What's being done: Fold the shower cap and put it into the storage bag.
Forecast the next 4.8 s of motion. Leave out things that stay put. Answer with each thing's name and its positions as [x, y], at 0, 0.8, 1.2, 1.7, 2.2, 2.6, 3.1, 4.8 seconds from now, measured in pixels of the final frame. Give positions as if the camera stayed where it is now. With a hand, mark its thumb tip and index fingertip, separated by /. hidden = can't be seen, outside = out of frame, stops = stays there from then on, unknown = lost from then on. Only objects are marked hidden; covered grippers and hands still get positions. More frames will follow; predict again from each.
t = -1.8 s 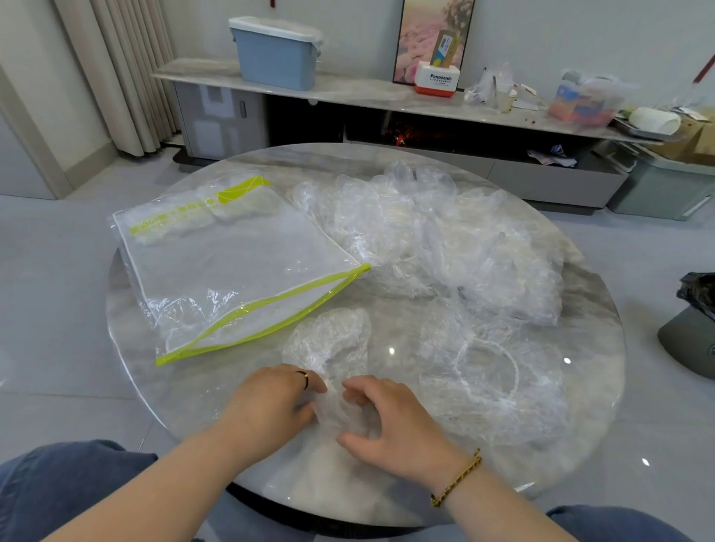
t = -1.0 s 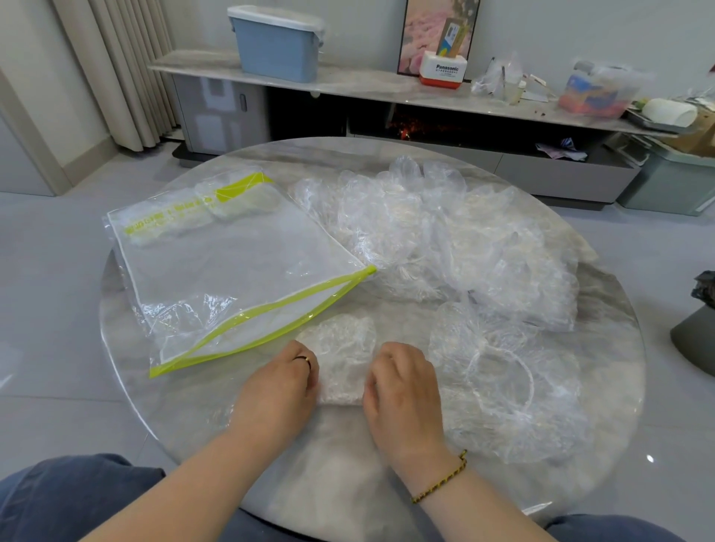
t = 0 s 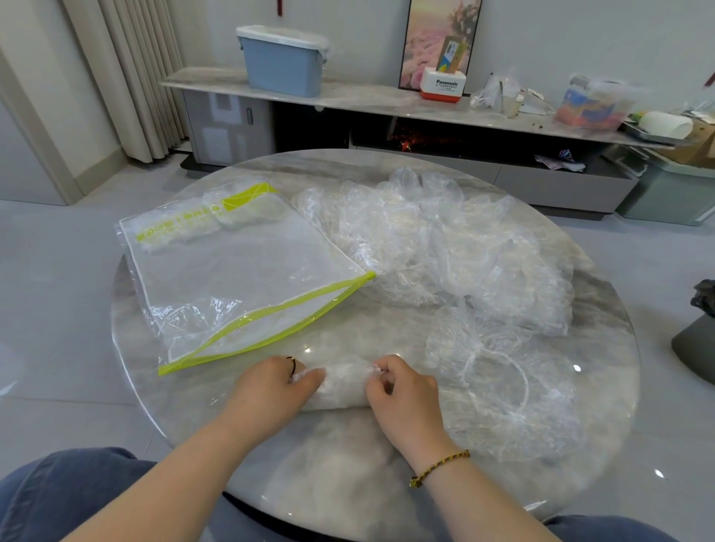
clear plastic shower cap: [341, 384] [344, 386] [342, 377] [345, 369] [359, 359] [345, 356] [300, 302] [182, 245]
clear storage bag with green zipper: [235, 276] [235, 276] [235, 276] [235, 276] [235, 276] [240, 273] [267, 307] [302, 288]
left hand: [323, 356]/[289, 385] [350, 373]/[334, 392] [356, 362]/[342, 327] [339, 371]/[316, 375] [292, 318]/[289, 318] [263, 333]/[267, 332] [316, 329]/[319, 341] [176, 271]/[182, 283]
right hand: [366, 361]/[363, 366] [340, 403]/[328, 394] [341, 401]/[333, 392] [361, 360]/[372, 330] [362, 350]/[375, 365] [354, 349]/[361, 359] [304, 309]/[318, 313] [190, 243]/[188, 241]

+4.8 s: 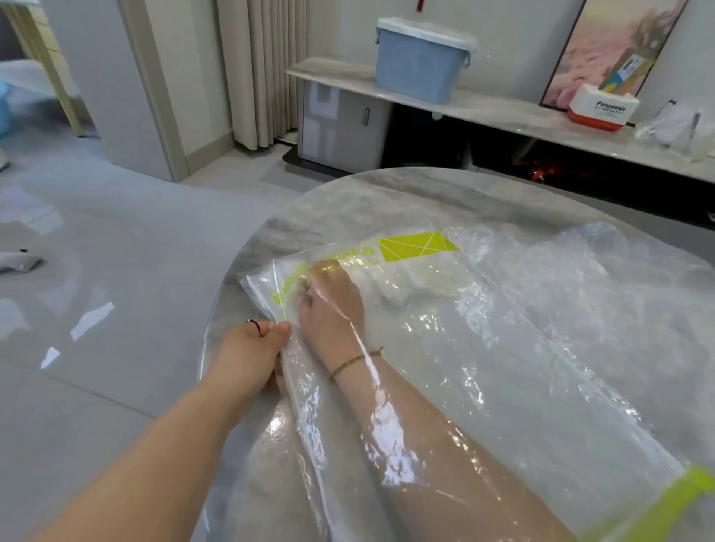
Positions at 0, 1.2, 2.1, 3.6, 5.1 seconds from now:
clear storage bag with green zipper: [447, 386] [420, 419] [425, 432] [421, 438] [421, 438]
left hand: [286, 322]/[291, 341] [349, 347]/[321, 293] outside/[468, 492] outside outside
right hand: [307, 282]/[303, 277] outside outside outside outside

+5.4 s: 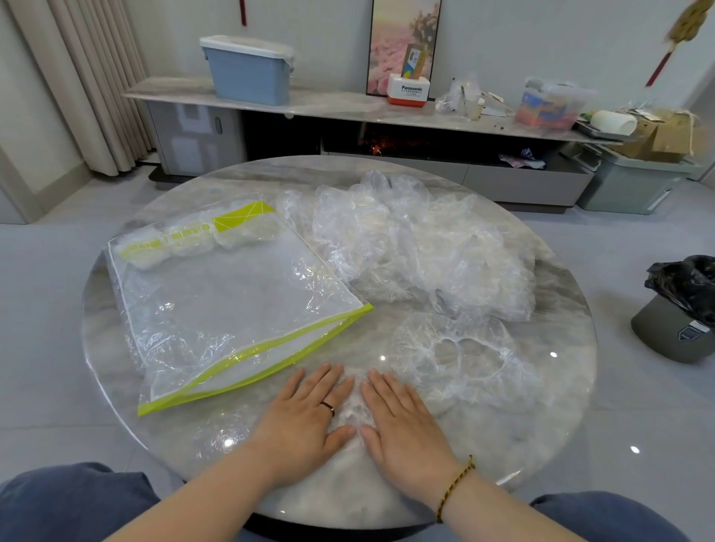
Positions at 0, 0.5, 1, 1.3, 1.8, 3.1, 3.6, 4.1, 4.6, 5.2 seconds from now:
clear plastic shower cap: [354, 411] [337, 416] [331, 403] [338, 395] [341, 381] [340, 383] [339, 395] [352, 394] [349, 389] [348, 376]
left hand: [357, 409]/[337, 420] [311, 381]/[294, 396] [327, 381]/[299, 397] [347, 432]/[330, 433] [334, 400]/[303, 418] [308, 410]/[324, 406] [323, 372]/[312, 377] [348, 393]/[335, 417] [333, 394]/[323, 350] [354, 392]/[345, 382]
right hand: [360, 407]/[364, 431] [370, 443]/[354, 417] outside/[328, 451] [363, 435]/[349, 433] [342, 420]/[352, 407] [350, 410]/[344, 354] [367, 377]/[364, 373] [363, 406]/[343, 390] [370, 381]/[379, 339] [350, 361]/[374, 380]

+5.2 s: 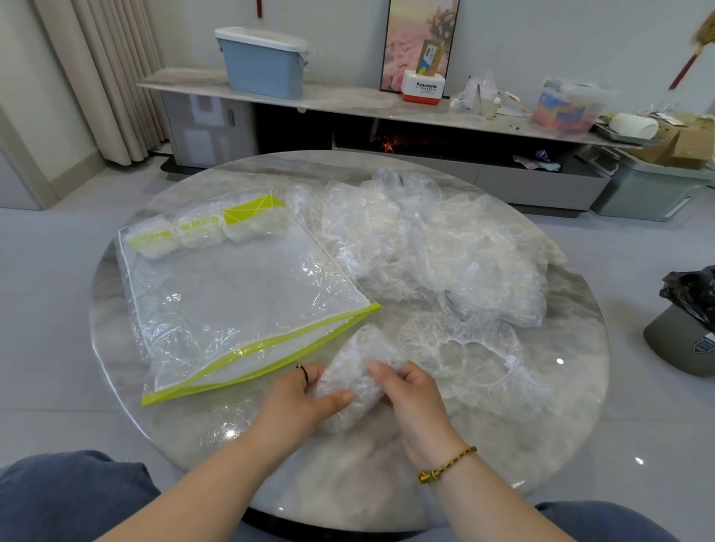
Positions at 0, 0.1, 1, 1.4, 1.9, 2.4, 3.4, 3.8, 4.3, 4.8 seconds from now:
clear plastic shower cap: [355, 377] [361, 378] [254, 385] [221, 329] [176, 278] [194, 241] [210, 232] [229, 222] stops
clear plastic shower cap: [471, 363] [471, 363] [471, 363] [471, 363] [471, 363] [471, 363] [471, 363] [465, 360] [442, 353] [386, 368]
clear storage bag with green zipper: [235, 296] [235, 296] [235, 309] [263, 323] [277, 309] [281, 300] [252, 315] [256, 307] [234, 279] [231, 283]
left hand: [360, 391]/[351, 381] [358, 385]/[342, 369] [252, 350]/[276, 341] [119, 269]/[98, 270] [135, 271]/[138, 286] [143, 274]/[135, 283] [212, 245]/[196, 220] [288, 452]/[312, 342] [280, 348]/[276, 274] [349, 445]/[351, 439]
right hand: [356, 360]/[381, 381] [369, 356]/[382, 373] [278, 343]/[295, 354] [254, 318]/[255, 312] [222, 280]/[203, 275] [203, 225]/[216, 215] [330, 396]/[325, 368] [431, 392]/[439, 355] [458, 372]/[457, 383] [394, 425]/[391, 419]

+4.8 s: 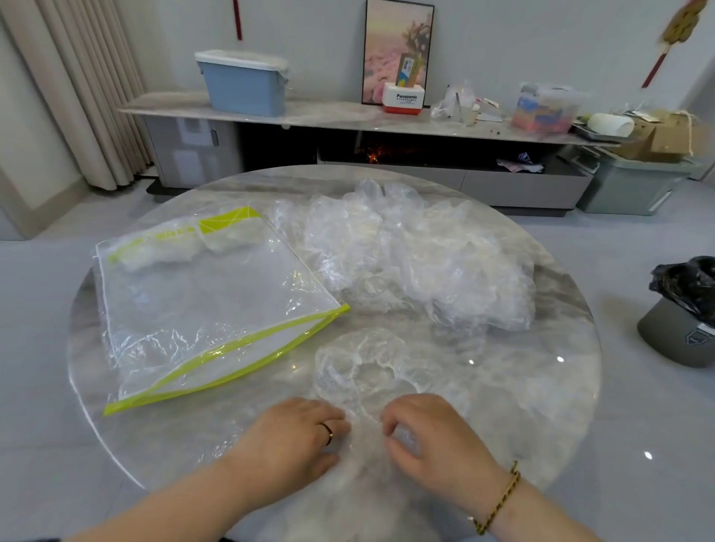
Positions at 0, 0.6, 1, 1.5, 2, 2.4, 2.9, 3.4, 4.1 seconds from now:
clear plastic shower cap: [374, 382] [375, 392] [370, 381] [355, 389] [354, 408] [380, 395] [366, 405] [363, 401] [383, 402]
left hand: [337, 467]/[340, 459] [355, 483]/[372, 422] [336, 433]/[339, 421] [299, 359]/[298, 377] [323, 362]/[305, 332] [372, 381]/[364, 340] [347, 370]/[352, 358] [361, 373]/[355, 400] [320, 456]/[358, 424]
right hand: [382, 443]/[379, 437] [400, 418]/[400, 396] [399, 462]/[378, 400] [411, 383]/[412, 393] [398, 391]/[419, 418] [408, 370]/[418, 394] [390, 359]/[389, 354] [354, 384]/[359, 368] [424, 418]/[433, 417]

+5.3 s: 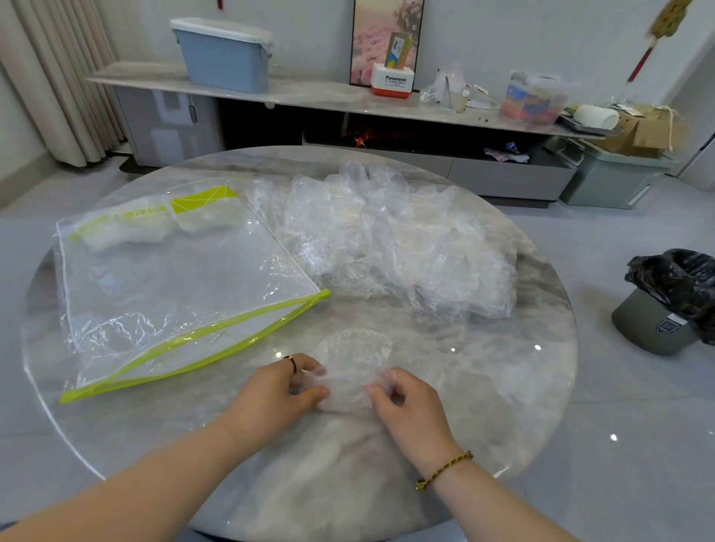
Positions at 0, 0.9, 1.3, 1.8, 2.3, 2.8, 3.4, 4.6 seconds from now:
clear plastic shower cap: [351, 371] [347, 377] [351, 375] [353, 373] [368, 386] [360, 394] [341, 354] [207, 325]
clear storage bag with green zipper: [179, 288] [179, 288] [179, 288] [179, 288] [179, 288] [179, 288] [179, 288] [193, 321]
left hand: [325, 383]/[324, 374] [311, 412]/[340, 364] [321, 391]/[346, 366] [318, 335]/[316, 326] [373, 383]/[353, 350] [341, 381]/[332, 370] [331, 345]/[324, 344] [182, 373]/[206, 345]
right hand: [367, 382]/[385, 405] [355, 415]/[348, 352] [371, 422]/[351, 347] [381, 371]/[384, 363] [384, 392]/[370, 397] [388, 357]/[393, 330] [345, 344]/[345, 348] [240, 311]/[246, 310]

